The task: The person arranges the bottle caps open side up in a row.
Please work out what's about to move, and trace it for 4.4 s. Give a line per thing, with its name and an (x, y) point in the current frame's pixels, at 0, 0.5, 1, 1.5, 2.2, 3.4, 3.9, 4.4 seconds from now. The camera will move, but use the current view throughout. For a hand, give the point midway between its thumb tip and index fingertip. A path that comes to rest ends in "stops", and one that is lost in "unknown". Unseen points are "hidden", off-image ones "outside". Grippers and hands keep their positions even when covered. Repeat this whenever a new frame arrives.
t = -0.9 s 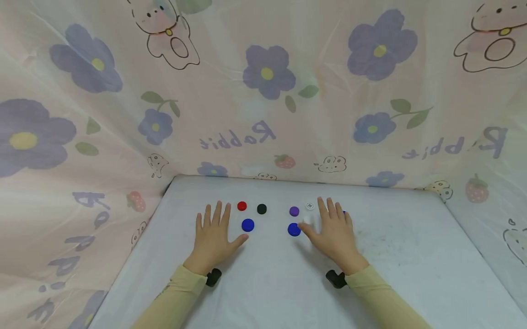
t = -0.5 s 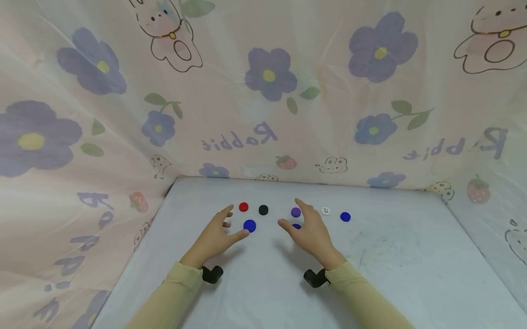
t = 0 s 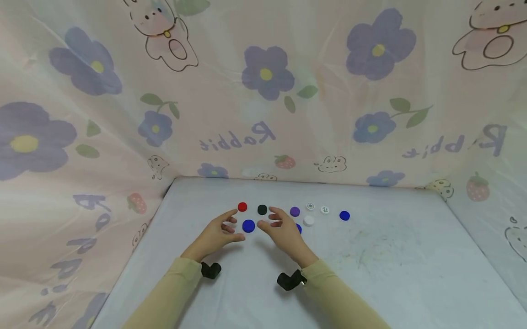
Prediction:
left hand: (242, 225) (246, 228) (248, 229) (247, 230) (248, 231) (254, 235) (251, 229) (251, 229)
right hand: (265, 216) (256, 222) (257, 229) (255, 231) (255, 230) (258, 230) stops

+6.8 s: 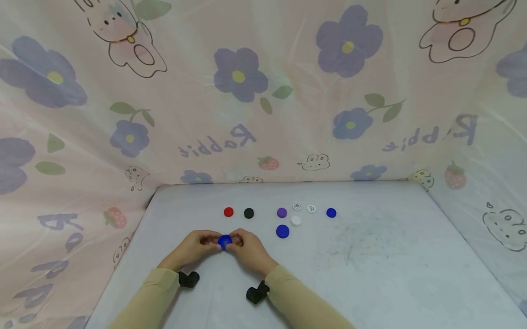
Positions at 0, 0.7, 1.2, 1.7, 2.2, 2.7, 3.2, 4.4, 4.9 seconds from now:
red bottle cap: (228, 212) (228, 212) (228, 212) (228, 212) (229, 211) (228, 219) (228, 219) (238, 232) (239, 233)
left hand: (223, 245) (223, 245) (223, 244) (222, 214) (225, 217) (227, 224) (228, 224) (241, 238) (241, 239)
right hand: (228, 243) (230, 245) (231, 243) (232, 221) (232, 219) (233, 223) (232, 221) (242, 235) (242, 235)

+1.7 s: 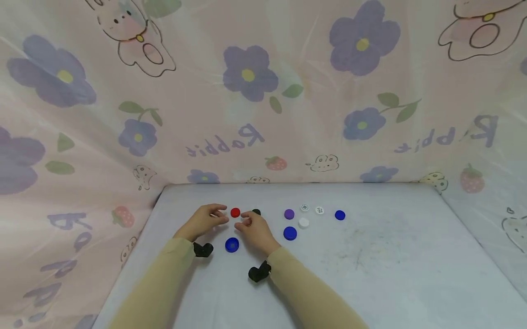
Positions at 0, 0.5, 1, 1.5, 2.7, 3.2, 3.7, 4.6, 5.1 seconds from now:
red bottle cap: (236, 212) (235, 212) (234, 220) (234, 220) (246, 234) stops
left hand: (228, 215) (232, 218) (234, 224) (235, 224) (248, 239) stops
right hand: (239, 222) (239, 220) (240, 223) (238, 222) (249, 236) (249, 237) (250, 234) stops

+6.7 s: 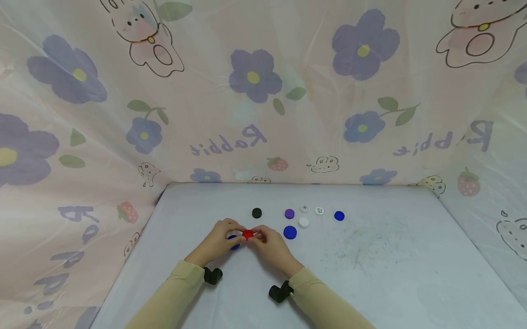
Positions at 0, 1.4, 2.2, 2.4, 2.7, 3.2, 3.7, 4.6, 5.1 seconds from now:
red bottle cap: (248, 234) (243, 243) stops
black bottle cap: (257, 213) (257, 213) (257, 213) (257, 213) (257, 213) (257, 213) (257, 214) (252, 228) (252, 229)
left hand: (248, 238) (242, 247) (250, 216) (252, 213) (256, 213) (256, 219) (257, 220) (253, 233) (253, 233)
right hand: (251, 238) (246, 247) (261, 215) (261, 215) (261, 214) (261, 217) (261, 217) (256, 231) (256, 232)

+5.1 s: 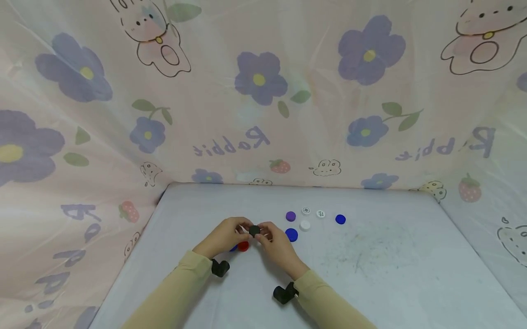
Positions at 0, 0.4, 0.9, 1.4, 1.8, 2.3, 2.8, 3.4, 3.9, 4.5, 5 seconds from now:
black bottle cap: (254, 230) (254, 229) (255, 228) (255, 228) (255, 228) (256, 226) (256, 228) (256, 227) (256, 229) (256, 238) (256, 243)
left hand: (255, 234) (255, 233) (255, 230) (257, 231) (257, 231) (258, 230) (258, 231) (258, 229) (257, 231) (256, 240) (255, 247)
right hand: (258, 233) (258, 232) (260, 232) (261, 232) (261, 232) (262, 230) (262, 228) (262, 227) (259, 233) (259, 243) (260, 248)

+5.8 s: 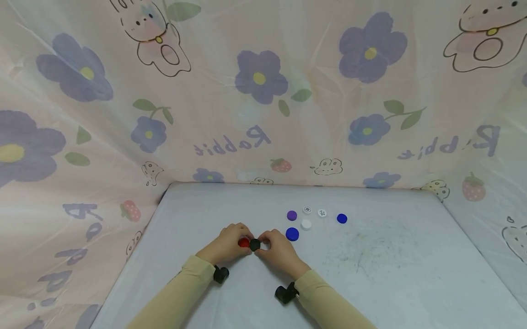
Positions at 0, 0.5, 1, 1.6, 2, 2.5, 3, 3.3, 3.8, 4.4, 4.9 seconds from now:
left hand: (254, 248) (260, 244) (286, 240) (294, 239) (293, 242) (293, 244) (293, 244) (292, 245) (293, 242) (282, 239) (283, 238)
right hand: (259, 249) (264, 245) (297, 237) (302, 238) (301, 240) (301, 241) (300, 243) (299, 244) (298, 239) (288, 238) (288, 237)

